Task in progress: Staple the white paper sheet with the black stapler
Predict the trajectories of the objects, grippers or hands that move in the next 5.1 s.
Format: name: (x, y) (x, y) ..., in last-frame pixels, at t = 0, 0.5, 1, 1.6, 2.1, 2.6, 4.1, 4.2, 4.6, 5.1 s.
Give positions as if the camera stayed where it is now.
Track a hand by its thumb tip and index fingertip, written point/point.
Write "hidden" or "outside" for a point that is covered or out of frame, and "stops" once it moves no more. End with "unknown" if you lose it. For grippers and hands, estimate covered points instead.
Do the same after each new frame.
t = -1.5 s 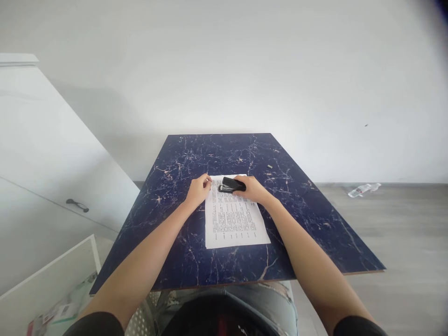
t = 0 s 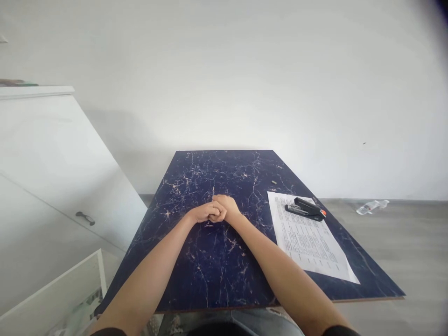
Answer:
black stapler: (306, 209) (306, 209) (306, 209) (306, 209) (306, 209) (306, 209) (306, 209) (306, 209) (306, 209) (253, 207)
white printed paper sheets: (309, 237) (309, 237) (309, 237) (309, 237) (309, 237) (309, 237) (309, 237) (309, 237) (309, 237) (256, 238)
small strip of staples: (274, 182) (274, 182) (274, 182) (274, 182) (274, 182) (269, 180) (168, 194) (169, 191) (169, 191) hidden
right hand: (212, 211)/(216, 207) (216, 211)/(219, 211) (217, 210)/(221, 211) (219, 208)/(224, 210) (224, 196)/(229, 201) (270, 183)/(268, 178) (173, 195)/(168, 194) (191, 195)/(183, 192) (306, 202)/(307, 188) (258, 210)/(258, 202)

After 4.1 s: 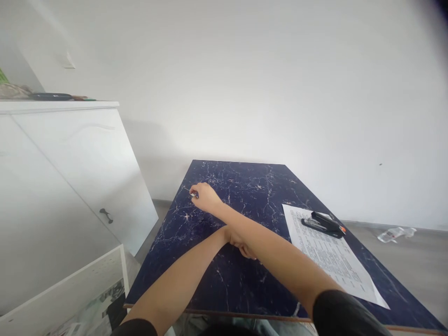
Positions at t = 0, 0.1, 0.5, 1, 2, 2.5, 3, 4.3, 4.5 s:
black stapler: (324, 225) (324, 225) (324, 225) (271, 217) (212, 213) (215, 213) (242, 213) (260, 206) (259, 208)
white printed paper sheets: (329, 255) (329, 255) (329, 255) (274, 247) (210, 246) (210, 246) (243, 249) (228, 251) (229, 254)
right hand: (197, 197)/(192, 195) (215, 197)/(209, 195) (326, 215)/(326, 202) (276, 220)/(275, 212) (270, 196)/(279, 205) (231, 229)/(228, 208) (249, 220)/(246, 213) (261, 209)/(254, 201) (258, 212)/(252, 204)

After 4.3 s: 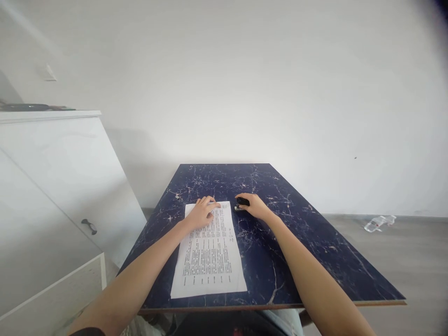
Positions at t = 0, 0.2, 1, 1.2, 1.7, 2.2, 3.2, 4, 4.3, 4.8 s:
white printed paper sheets: (208, 249) (209, 252) (217, 258) (218, 256) (219, 258) (220, 258) (221, 257) (221, 257) (221, 257) (223, 251)
left hand: (210, 213)/(219, 208) (215, 215)/(222, 211) (225, 223)/(231, 216) (226, 225)/(233, 215) (226, 227)/(234, 219) (226, 227)/(234, 217) (226, 227)/(234, 220) (226, 227)/(234, 219) (225, 226)/(233, 219) (225, 230)/(229, 220)
right hand: (241, 206)/(235, 199) (238, 209)/(232, 201) (233, 209)/(229, 201) (232, 208)/(228, 201) (234, 197)/(230, 199) (233, 194)/(233, 201) (229, 198)/(231, 203) (230, 199)/(232, 205) (241, 206)/(238, 201) (244, 203)/(248, 199)

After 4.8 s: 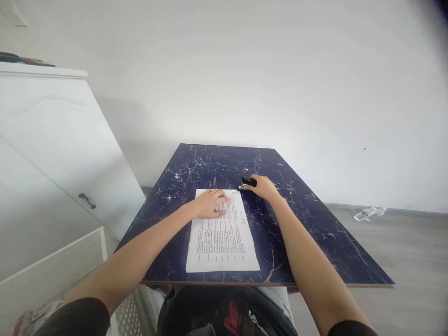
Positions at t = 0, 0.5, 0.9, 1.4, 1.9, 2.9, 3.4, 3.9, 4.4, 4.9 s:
black stapler: (249, 183) (247, 177) (236, 187) (230, 190) (233, 190) (233, 190) (233, 191) (233, 191) (232, 190) (237, 186)
white printed paper sheets: (222, 231) (226, 222) (228, 217) stops
left hand: (226, 212)/(230, 203) (226, 212)/(231, 200) (228, 212)/(228, 200) (215, 194)/(218, 191) (219, 197)/(219, 192) (220, 199)/(219, 194) (220, 202)/(219, 192) (220, 201)/(219, 192) (219, 199)/(219, 193) (220, 194)/(218, 191)
right hand: (246, 187)/(250, 184) (246, 181)/(249, 178) (235, 189)/(238, 187) (229, 194)/(230, 190) (244, 180)/(252, 189) (243, 183)/(240, 191) (242, 185)/(238, 192) (241, 181)/(238, 191) (232, 195)/(232, 188) (237, 191)/(238, 186)

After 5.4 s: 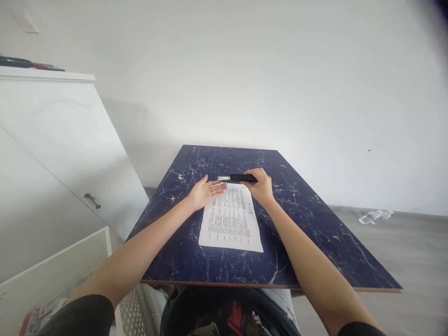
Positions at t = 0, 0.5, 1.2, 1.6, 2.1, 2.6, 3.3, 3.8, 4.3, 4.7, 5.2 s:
black stapler: (240, 178) (233, 183) (230, 185) (228, 185) (228, 185) (239, 180) (235, 192) stops
small strip of staples: hidden hidden hidden hidden hidden hidden hidden (227, 186) (232, 183) (276, 182) (274, 182)
left hand: (210, 174)/(222, 181) (209, 176)/(222, 184) (209, 176)/(220, 183) (209, 177)/(220, 183) (209, 178)/(219, 183) (196, 176)/(201, 177) (226, 196)/(227, 188) (225, 197)/(224, 191) (212, 184)/(212, 184) (187, 177)/(187, 169) (188, 179)/(189, 175)
right hand: (244, 180)/(244, 176) (245, 183)/(234, 182) (238, 189)/(229, 187) (236, 190)/(228, 189) (235, 191)/(227, 190) (240, 184)/(241, 178) (232, 197)/(234, 188) (228, 191)/(230, 187) (236, 184)/(235, 181) (277, 181)/(276, 181) (278, 184)/(273, 181)

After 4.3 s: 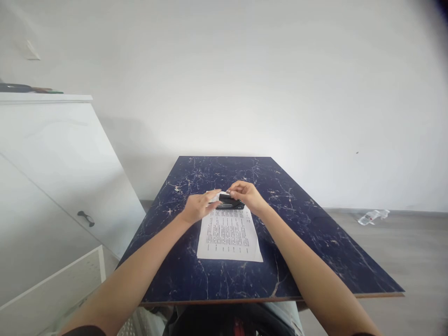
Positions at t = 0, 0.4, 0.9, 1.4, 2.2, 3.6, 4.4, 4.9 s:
small strip of staples: (227, 193) (272, 189) (270, 188) (271, 188) (268, 187) hidden hidden hidden
left hand: (208, 195)/(208, 194) (184, 188)/(184, 181) (185, 191)/(186, 187) (175, 189)/(177, 187) (180, 191)/(183, 190) (216, 204)/(215, 204) stops
right hand: (231, 194)/(231, 190) (272, 188)/(271, 187) (274, 191)/(269, 187) (274, 192)/(270, 188) (270, 189)/(265, 188) (233, 195)/(234, 201) stops

